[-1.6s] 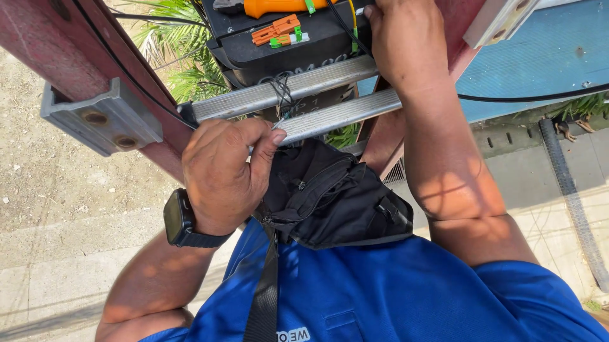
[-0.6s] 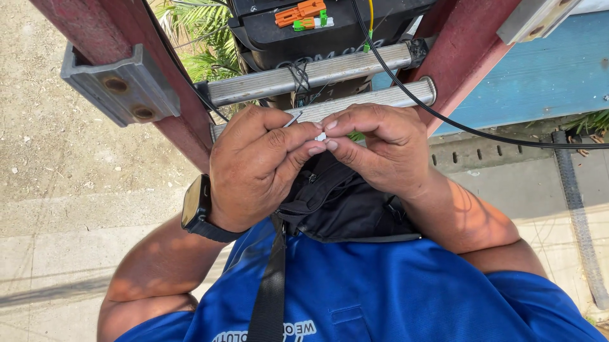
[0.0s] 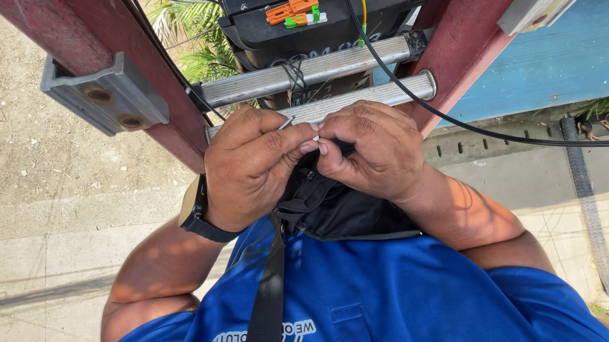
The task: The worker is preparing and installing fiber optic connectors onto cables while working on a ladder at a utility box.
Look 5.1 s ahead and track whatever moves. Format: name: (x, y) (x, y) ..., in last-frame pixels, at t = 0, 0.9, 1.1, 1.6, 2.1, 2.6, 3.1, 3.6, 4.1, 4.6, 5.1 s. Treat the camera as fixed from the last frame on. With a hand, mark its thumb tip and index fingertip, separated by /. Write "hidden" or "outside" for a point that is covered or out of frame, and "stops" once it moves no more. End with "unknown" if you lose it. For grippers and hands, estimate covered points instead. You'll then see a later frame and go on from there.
small white connector clip: (316, 138) (316, 138) (317, 137) (317, 136) (321, 136) (316, 134) (308, 150) (314, 160) (318, 156) (313, 135) (317, 128)
thin black fiber optic cable: (200, 98) (220, 88) (217, 87) (232, 83) (217, 87) (214, 86) (215, 86) (214, 91) (200, 109) (198, 101) (198, 102)
left hand: (319, 148)/(313, 129) (315, 148)/(312, 131) (318, 149)/(314, 132) (315, 147)/(312, 133) (320, 147)/(317, 129) (318, 143)/(315, 123) (312, 155)/(306, 141) (318, 162)/(316, 149) (301, 155)/(317, 143) (308, 135)/(308, 128) (318, 139)/(312, 119)
right hand: (311, 145)/(322, 133) (318, 149)/(325, 139) (318, 147)/(325, 137) (319, 148)/(325, 140) (318, 143)/(330, 134) (323, 137)/(334, 128) (318, 155)/(310, 150) (318, 168)/(319, 162) (321, 166)/(321, 158) (352, 134)/(343, 131) (351, 122)/(332, 138)

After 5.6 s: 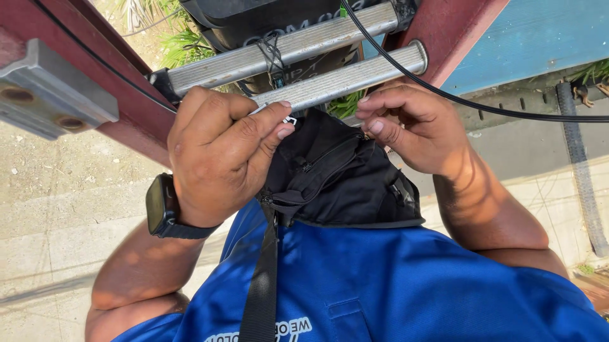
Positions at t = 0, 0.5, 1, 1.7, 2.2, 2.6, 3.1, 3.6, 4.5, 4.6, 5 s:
small white connector clip: (289, 121) (287, 163) (237, 141) (234, 142) (245, 144) (249, 141) (249, 142) (258, 144) (262, 151) stops
thin black fiber optic cable: (150, 97) (157, 73) (128, 51) (253, 41) (275, 47) (289, 45) (297, 46) (293, 51) (302, 52) (306, 53) (307, 63)
left hand: (292, 127)/(284, 107) (281, 175)/(283, 158) (242, 160)/(230, 138) (233, 153)/(226, 141) (240, 155)/(235, 134) (251, 154)/(236, 130) (246, 153)/(236, 138) (251, 152)/(246, 140) (259, 157)/(254, 145) (259, 153)/(255, 143) (268, 151)/(259, 147)
right hand: (367, 129)/(360, 112) (277, 139)/(248, 104) (277, 146)/(263, 129) (266, 142)/(253, 127) (266, 147)/(250, 132) (264, 145)/(251, 127) (260, 147)/(245, 133) (268, 151)/(259, 139) (273, 156)/(263, 145) (275, 158)/(269, 142) (268, 163)/(269, 143)

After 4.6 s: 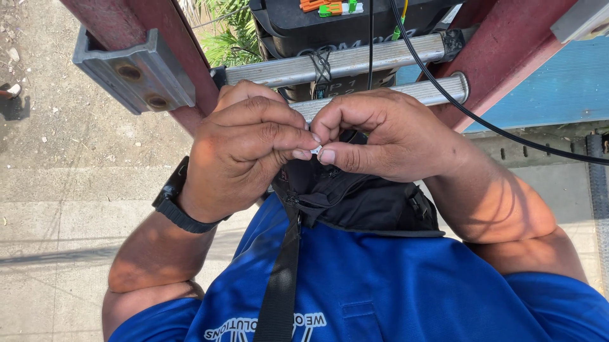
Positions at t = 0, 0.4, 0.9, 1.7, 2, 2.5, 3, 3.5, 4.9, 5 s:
small white connector clip: (316, 150) (320, 151) (310, 138) (314, 121) (311, 122) (314, 132) (318, 131) (312, 132) (318, 138) (317, 136)
thin black fiber optic cable: (370, 66) (373, 75) (375, 57) (361, 54) (359, 55) (368, 61) (387, 62) (380, 65) (390, 72) (386, 72)
left hand: (312, 153)/(311, 143) (322, 152)/(317, 147) (313, 141)/(305, 131) (311, 130)/(311, 119) (307, 129)/(305, 128) (309, 136)/(300, 151) (316, 144)/(317, 140) (321, 139)/(312, 134) (323, 145)/(314, 143) (323, 145)/(312, 142)
right hand: (323, 160)/(318, 144) (318, 164)/(322, 145) (317, 150)/(320, 125) (315, 130)/(324, 115) (315, 130)/(322, 115) (317, 140)/(326, 126) (321, 148)/(328, 128) (320, 143)/(326, 126) (323, 153)/(337, 141) (322, 151)/(338, 140)

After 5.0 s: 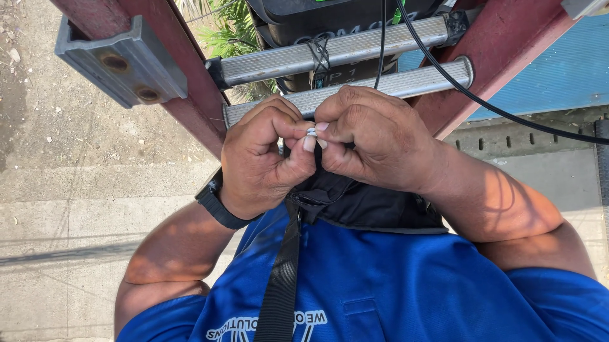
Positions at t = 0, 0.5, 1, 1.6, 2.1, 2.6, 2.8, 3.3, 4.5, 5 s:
small white connector clip: (311, 131) (314, 141) (312, 133) (322, 113) (321, 117) (312, 117) (343, 90) (388, 59) (402, 25) (388, 87)
thin black fiber optic cable: (381, 62) (366, 62) (352, 38) (362, 15) (356, 26) (364, 32) (396, 24) (432, 5) (365, 8) (363, 27)
orange plastic fiber guide: outside outside outside outside outside outside outside outside (339, 84) (299, 114)
left hand: (318, 140)/(307, 137) (325, 146)/(309, 140) (329, 135)/(320, 122) (343, 150)/(329, 78) (333, 126)/(334, 113) (326, 126)/(327, 103) (330, 95)/(322, 39) outside (324, 119)/(305, 126) (276, 120)/(274, 92)
right hand: (316, 146)/(332, 134) (326, 155)/(338, 141) (328, 126)/(342, 110) (336, 117)/(342, 103) (330, 125)/(338, 111) (327, 122)/(337, 109) (350, 105)/(362, 92) (389, 71)/(410, 62) (327, 124)/(365, 47) (348, 129)/(340, 99)

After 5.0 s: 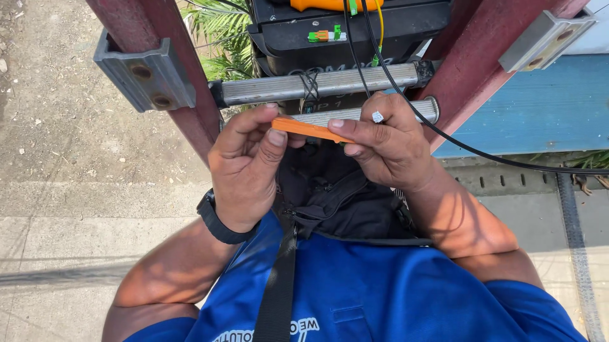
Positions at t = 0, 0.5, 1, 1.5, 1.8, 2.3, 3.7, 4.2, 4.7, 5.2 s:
small white connector clip: (378, 117) (380, 90) (371, 135) (386, 99) (346, 133) (351, 119) (301, 113) (294, 124) (312, 105) (309, 128)
thin black fiber optic cable: (359, 68) (362, 74) (366, 77) (369, 66) (327, 98) (332, 80) (358, 64) (370, 59) (371, 65) (365, 68)
orange plastic fiber guide: (311, 130) (307, 129) (294, 130) (315, 183) hidden hidden (280, 97) (300, 144) (296, 114) (279, 126)
left hand: (281, 139)/(280, 115) (282, 134)/(282, 120) (274, 130)/(271, 123) (300, 168)/(306, 158) (330, 170)/(327, 175) (318, 187)/(314, 184) (281, 110)/(277, 66) (306, 128)/(316, 124) (299, 128)/(302, 102) (309, 134)/(305, 124)
right hand: (343, 150)/(337, 124) (361, 138)/(339, 114) (327, 177)/(329, 143) (335, 133)/(340, 123) (317, 150)/(316, 146) (340, 150)/(323, 139) (319, 127)/(321, 115) (322, 128)/(325, 115) (332, 119)/(337, 106) (336, 136)/(332, 121)

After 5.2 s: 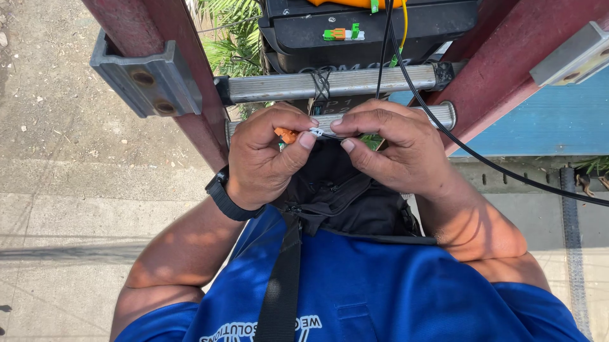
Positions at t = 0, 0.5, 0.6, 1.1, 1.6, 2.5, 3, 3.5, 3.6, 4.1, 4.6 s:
small white connector clip: (316, 132) (333, 148) (339, 143) (346, 129) (324, 134) (320, 128) (323, 130) (319, 129) (319, 129) (323, 134) (321, 127)
thin black fiber optic cable: (381, 71) (366, 76) (363, 76) (361, 72) (360, 75) (375, 78) (397, 80) (389, 80) stops
orange plastic fiber guide: (286, 135) (304, 150) (303, 143) (286, 134) (303, 126) (314, 122) (318, 124) (315, 125) (314, 124) (319, 130) (317, 124)
left hand: (317, 139)/(313, 128) (329, 155)/(330, 141) (330, 150)/(333, 127) (280, 131)/(304, 113) (301, 133)/(306, 108) (315, 132)/(316, 107) (319, 133)/(318, 110) (319, 134)/(319, 112) (318, 133)/(319, 113) (322, 136)/(324, 118) (321, 132)/(320, 114)
right hand: (345, 142)/(341, 126) (344, 151)/(338, 143) (346, 151)/(343, 141) (345, 137)/(349, 127) (327, 142)/(331, 132) (324, 135)/(327, 126) (325, 136)/(329, 126) (324, 135)/(330, 122) (325, 134)/(330, 121) (326, 138)/(336, 129) (327, 133)/(329, 123)

